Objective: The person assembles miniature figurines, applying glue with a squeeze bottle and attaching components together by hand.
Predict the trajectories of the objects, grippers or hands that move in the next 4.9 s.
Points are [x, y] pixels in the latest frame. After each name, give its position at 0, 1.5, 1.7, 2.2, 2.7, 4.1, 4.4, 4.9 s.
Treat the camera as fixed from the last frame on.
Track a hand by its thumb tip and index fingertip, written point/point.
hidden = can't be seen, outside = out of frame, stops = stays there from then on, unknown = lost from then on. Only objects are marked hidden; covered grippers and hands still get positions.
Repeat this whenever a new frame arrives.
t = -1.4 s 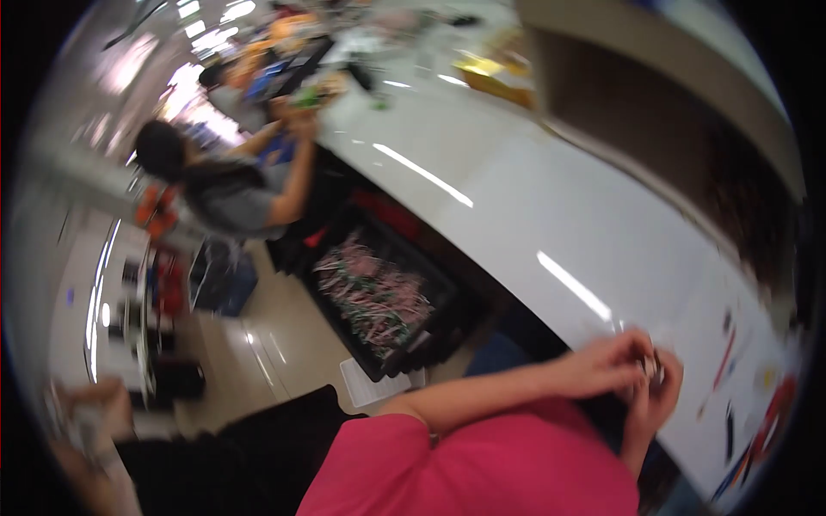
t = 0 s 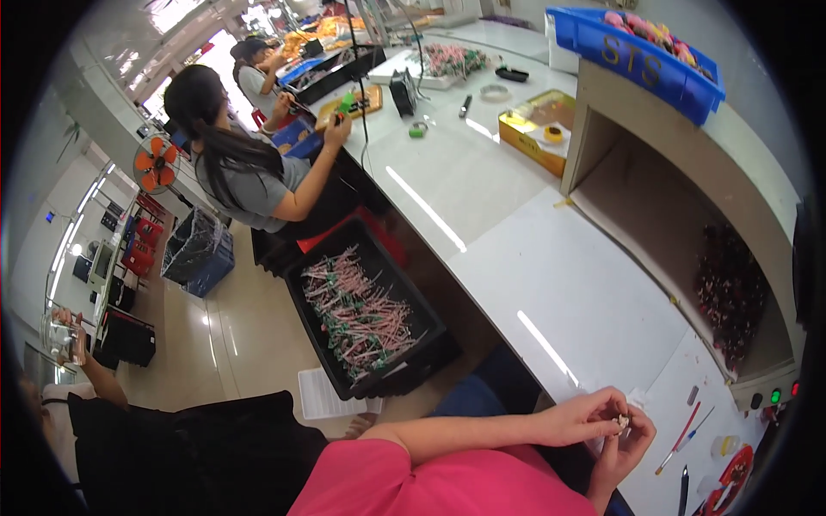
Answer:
small brown monkey figurine with red bib: [623, 424] [621, 427] [619, 426] [619, 426] [620, 425] [598, 426] [603, 421] [604, 419]
left hand: [613, 429]/[624, 414] [612, 431]/[621, 417] [612, 430]/[621, 416] [610, 431]/[621, 416] [610, 430]/[620, 415] [589, 438]/[613, 401] stops
right hand: [612, 428]/[632, 417] [610, 430]/[630, 421] [610, 429]/[631, 420] [608, 428]/[630, 421] [608, 428]/[630, 421] [596, 430]/[618, 416] [598, 430]/[623, 422] [590, 432]/[617, 425]

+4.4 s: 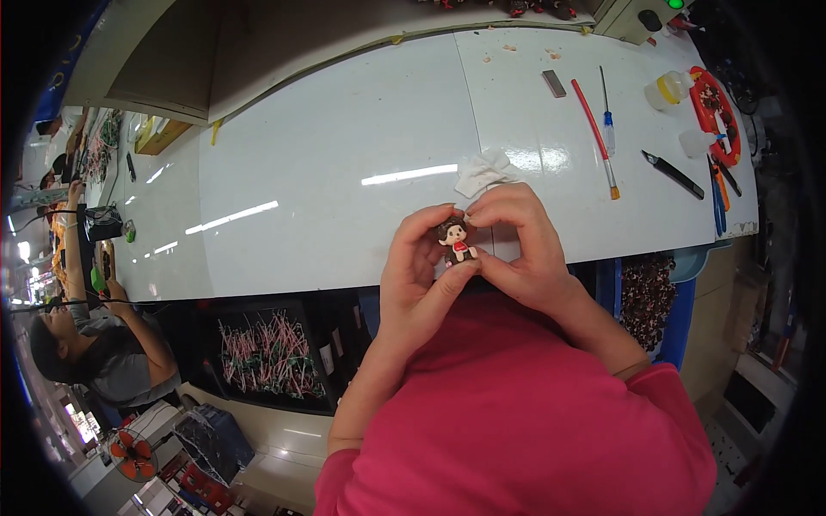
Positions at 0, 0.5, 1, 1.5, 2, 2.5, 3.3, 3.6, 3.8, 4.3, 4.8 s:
small brown monkey figurine with red bib: [457, 241] [454, 239] [448, 238] [454, 239] [459, 242] [474, 243] [480, 234] [485, 232] [475, 225] [551, 198] hidden
left hand: [469, 268]/[444, 208] [471, 265]/[437, 211] [471, 260]/[444, 208] [434, 243]/[445, 208] [436, 237]/[452, 221] [450, 230]/[469, 226] [486, 244]/[476, 213] [492, 244]/[481, 211] [482, 238]/[472, 209] [469, 259]/[443, 214] [477, 245]/[451, 200]
right hand: [470, 248]/[478, 220] [464, 260]/[475, 231] [464, 262]/[460, 240] [455, 273]/[475, 228] [457, 272]/[478, 227] [463, 271]/[493, 228] [478, 243]/[495, 215] [482, 239]/[496, 214] [474, 235]/[485, 210] [555, 206]/[552, 174] [651, 302]/[654, 268]

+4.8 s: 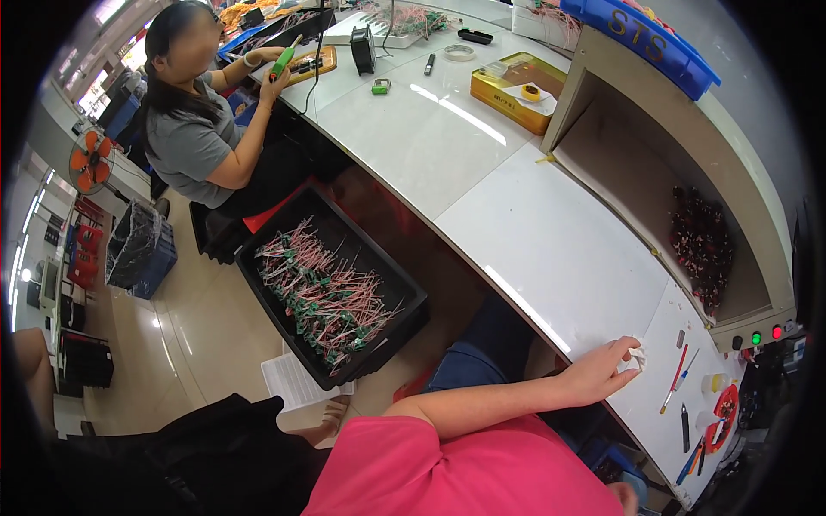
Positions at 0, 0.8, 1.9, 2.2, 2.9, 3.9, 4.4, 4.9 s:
small brown monkey figurine with red bib: hidden hidden hidden hidden hidden [673, 239] [642, 356] [640, 361]
crumpled white tissue: [634, 357] [634, 357] [634, 357] [634, 357] [634, 357] [658, 337] [662, 324] [662, 324]
left hand: [632, 374]/[634, 346] [631, 374]/[635, 345] [631, 379]/[636, 351] [628, 380]/[633, 352] [659, 198]/[662, 183] [675, 251]/[673, 234] [641, 351]/[645, 331] [635, 359]/[646, 337]
right hand: [622, 493]/[635, 477] [596, 494]/[607, 482] [565, 512]/[567, 504] [556, 508]/[556, 501] [642, 410]/[638, 407] [641, 366]/[650, 353] [629, 376]/[654, 362] [627, 373]/[649, 363]

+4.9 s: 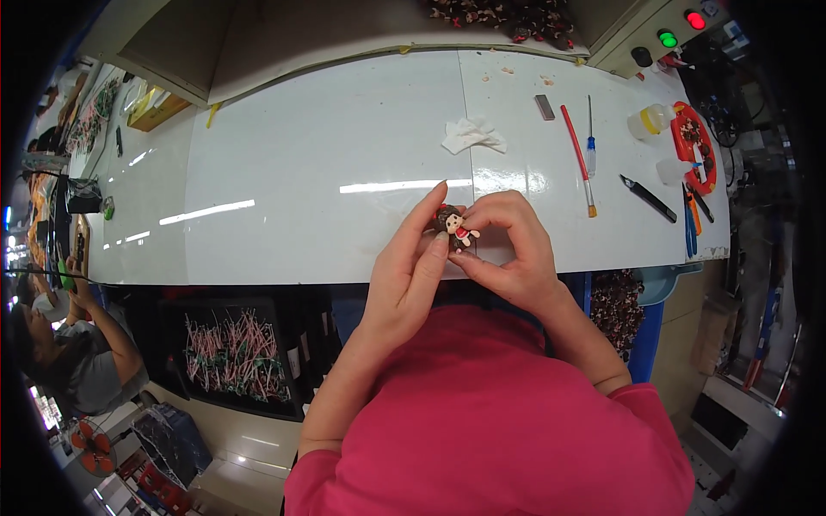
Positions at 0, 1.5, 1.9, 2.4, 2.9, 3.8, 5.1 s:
small brown monkey figurine with red bib: [456, 228] [444, 239] [446, 239] [451, 243] [437, 238] [413, 245] [415, 263]
clear glue squeeze bottle with blue tip: [672, 170] [672, 170] [672, 170] [672, 170] [672, 170] [676, 175] [502, 262]
left hand: [439, 239]/[438, 188] [428, 248]/[430, 197] [420, 237]/[435, 203] [434, 240]/[448, 210] [448, 256]/[438, 203] [424, 268]/[419, 215] [432, 290]/[418, 233]
right hand: [455, 253]/[471, 223] [451, 265]/[460, 243] [450, 266]/[464, 240] [455, 269]/[465, 244] [453, 265]/[457, 241] [654, 177]/[661, 183] [487, 298]/[503, 251]

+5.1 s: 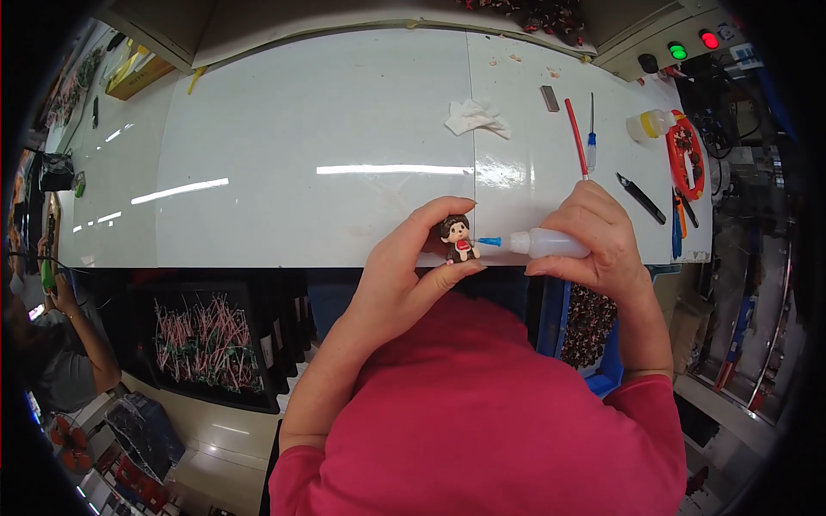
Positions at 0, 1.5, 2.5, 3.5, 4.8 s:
small brown monkey figurine with red bib: [460, 239] [445, 249] [454, 245] [454, 244] [447, 252]
clear glue squeeze bottle with blue tip: [549, 243] [652, 174] stops
left hand: [476, 268]/[463, 207] [463, 272]/[453, 223] [469, 272]/[463, 223] [466, 271]/[461, 221] [460, 273]/[456, 227]
right hand: [531, 277]/[550, 231] [584, 252]/[619, 193] [456, 300]/[440, 206] unknown

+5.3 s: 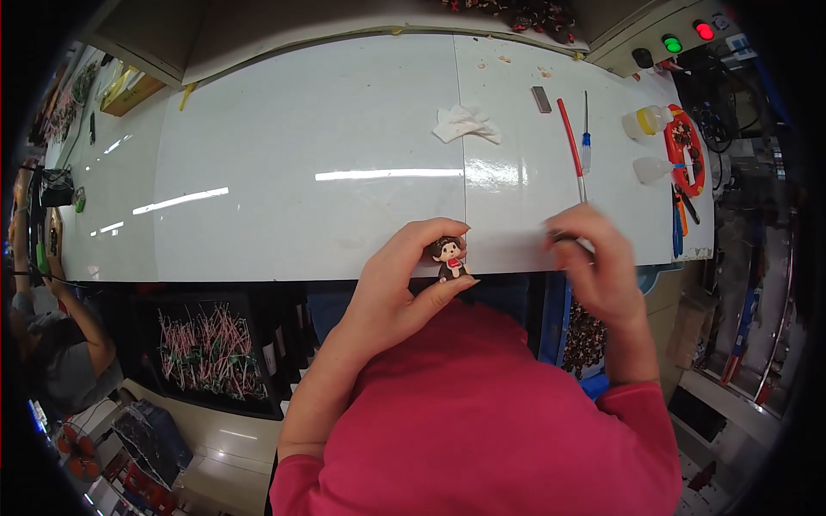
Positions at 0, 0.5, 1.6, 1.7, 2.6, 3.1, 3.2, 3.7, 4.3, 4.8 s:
small brown monkey figurine with red bib: [450, 257] [456, 257] [457, 258] [457, 258] [456, 256] [452, 256] [451, 257] [453, 251] [458, 246] [466, 235]
black craft knife: [568, 239] [490, 244] [485, 243] [487, 242] [486, 243] [625, 204] [622, 204] [625, 210] stops
left hand: [466, 282]/[460, 231] [470, 281]/[463, 230] [473, 283]/[466, 232] [473, 283]/[466, 232] [473, 283]/[467, 231] [468, 283]/[464, 230] [467, 283]/[463, 231] [466, 275]/[459, 225] [478, 270]/[465, 216] [476, 257]/[474, 199]
right hand: [560, 242]/[555, 219] [475, 259]/[492, 245] [471, 260]/[491, 246] [471, 259]/[492, 246] [472, 260]/[495, 243] [613, 197]/[614, 187] [609, 195]/[613, 183] [505, 262]/[518, 232] [469, 268]/[472, 249] [468, 262]/[487, 227]

